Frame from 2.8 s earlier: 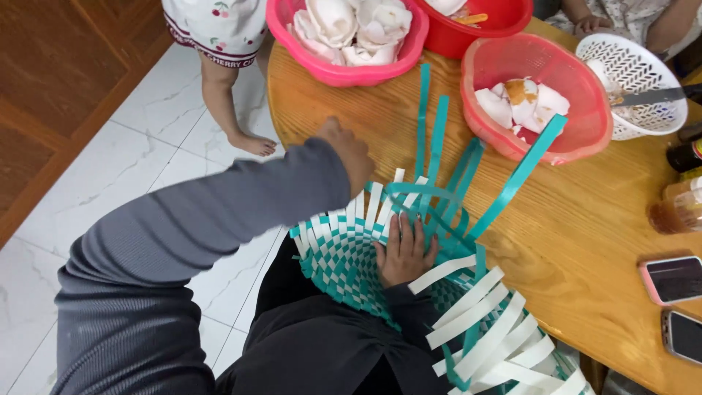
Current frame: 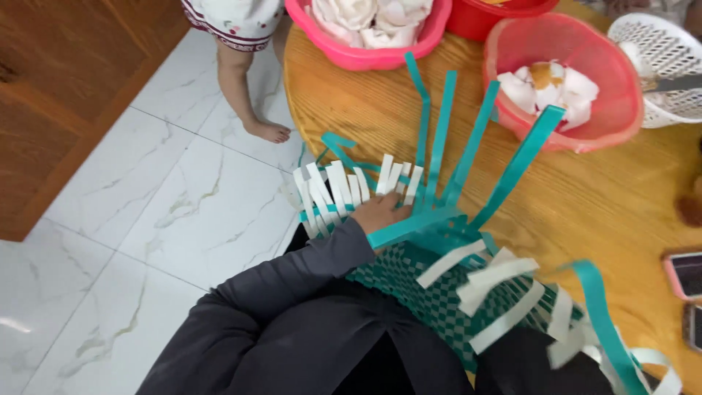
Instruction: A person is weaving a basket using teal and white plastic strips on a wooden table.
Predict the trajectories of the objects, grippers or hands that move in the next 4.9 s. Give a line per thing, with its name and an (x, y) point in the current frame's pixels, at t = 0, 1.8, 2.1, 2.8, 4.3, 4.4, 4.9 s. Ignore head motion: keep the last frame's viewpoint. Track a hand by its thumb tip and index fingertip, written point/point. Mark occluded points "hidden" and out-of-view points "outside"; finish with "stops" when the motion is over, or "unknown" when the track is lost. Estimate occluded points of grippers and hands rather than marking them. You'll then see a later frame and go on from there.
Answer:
teal and white woven basket: (439, 269) (429, 266) (436, 260) (435, 256) (436, 259) (436, 254) (450, 241)
left hand: (406, 229)/(409, 209) (402, 223)/(407, 203) (404, 220)/(408, 203) (408, 220)/(411, 201) (420, 212)/(434, 198) (423, 208)/(447, 196) (420, 184)/(422, 187)

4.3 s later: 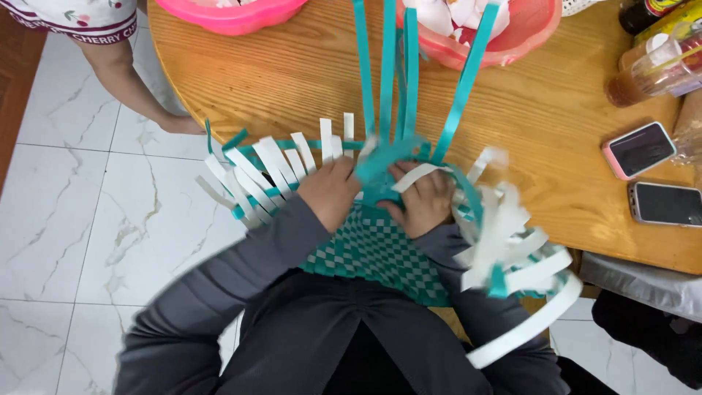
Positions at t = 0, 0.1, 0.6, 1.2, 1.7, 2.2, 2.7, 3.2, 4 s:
teal and white woven basket: (384, 228) (382, 223) (394, 205) (394, 203) (387, 203) (387, 204) (390, 202) (399, 202) (402, 202)
left hand: (355, 185)/(366, 165) (357, 180)/(377, 160) (348, 154)/(350, 157) (356, 143)/(365, 142) (355, 155)/(367, 146) (349, 165)/(363, 145) (350, 166)/(394, 133) (349, 167)/(414, 127) (365, 155)/(416, 141)
right hand: (379, 202)/(393, 169) (382, 196)/(395, 162) (388, 173)/(400, 148) (396, 156)/(401, 154) (390, 158)/(395, 148) (391, 157)/(396, 155) (407, 143)/(406, 145) (426, 137)/(410, 138) (463, 127)/(436, 157)

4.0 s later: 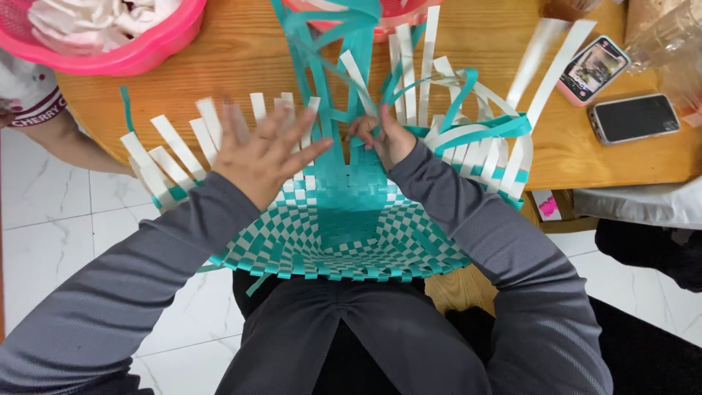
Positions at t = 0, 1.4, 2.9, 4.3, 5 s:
teal and white woven basket: (351, 197) (352, 198) (359, 254) (355, 251) (347, 249)
left hand: (297, 162)/(333, 137) (349, 151)/(345, 146) (328, 243)/(353, 230) (325, 249)/(314, 263) (325, 272)/(316, 276)
right hand: (388, 106)/(374, 143) (364, 124)/(360, 136) (351, 227)/(357, 229) (345, 264)/(349, 259) (349, 251)/(352, 248)

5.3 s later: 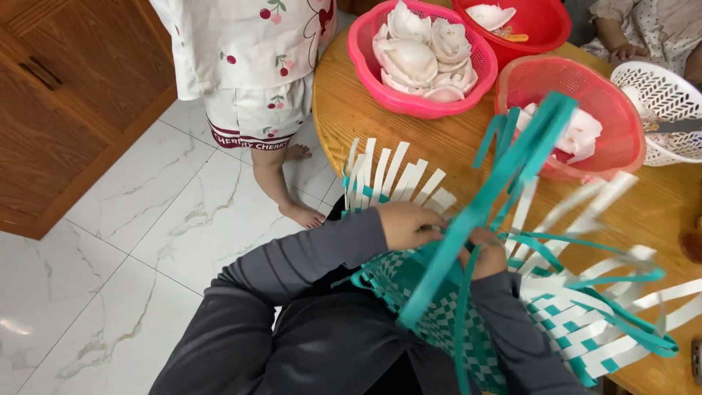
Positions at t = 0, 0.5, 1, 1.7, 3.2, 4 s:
teal and white woven basket: (450, 280) (435, 265) (440, 266) (434, 267) stops
left hand: (438, 232)/(445, 228) (408, 221)/(415, 212) (420, 233)/(443, 214) (432, 231)/(444, 216) (431, 224)/(425, 222) (441, 237)/(445, 239)
right hand: (451, 242)/(458, 239) (439, 224)/(440, 227) (442, 223)/(444, 224) (440, 224)/(443, 226) stops

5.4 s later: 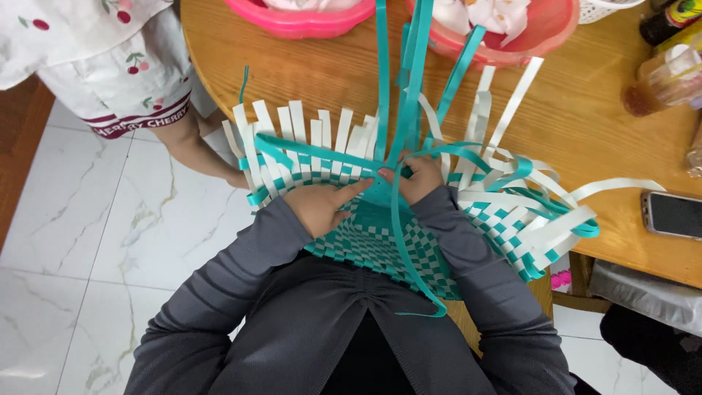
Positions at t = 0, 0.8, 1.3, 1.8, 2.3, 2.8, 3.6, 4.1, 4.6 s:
left hand: (350, 209)/(370, 175) (354, 199)/(360, 168) (358, 184)/(360, 183) (357, 193)/(370, 162) (356, 177)/(358, 173) (364, 165)/(352, 174) (366, 164)/(356, 167) (361, 164)/(352, 171) (357, 164)/(349, 167)
right hand: (382, 168)/(412, 183) (379, 164)/(398, 187) (380, 166)/(403, 190) (386, 166)/(414, 181) (377, 185)/(396, 181) (392, 200)/(410, 161) (406, 205)/(436, 165) (414, 207)/(437, 171) (410, 209)/(433, 175)

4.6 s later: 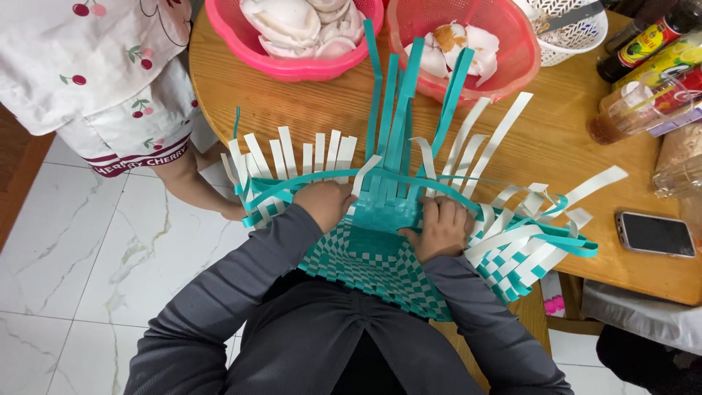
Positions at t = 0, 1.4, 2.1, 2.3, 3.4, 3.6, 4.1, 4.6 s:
left hand: (353, 192)/(345, 195) (356, 200)/(347, 198) (356, 204)/(351, 192) stops

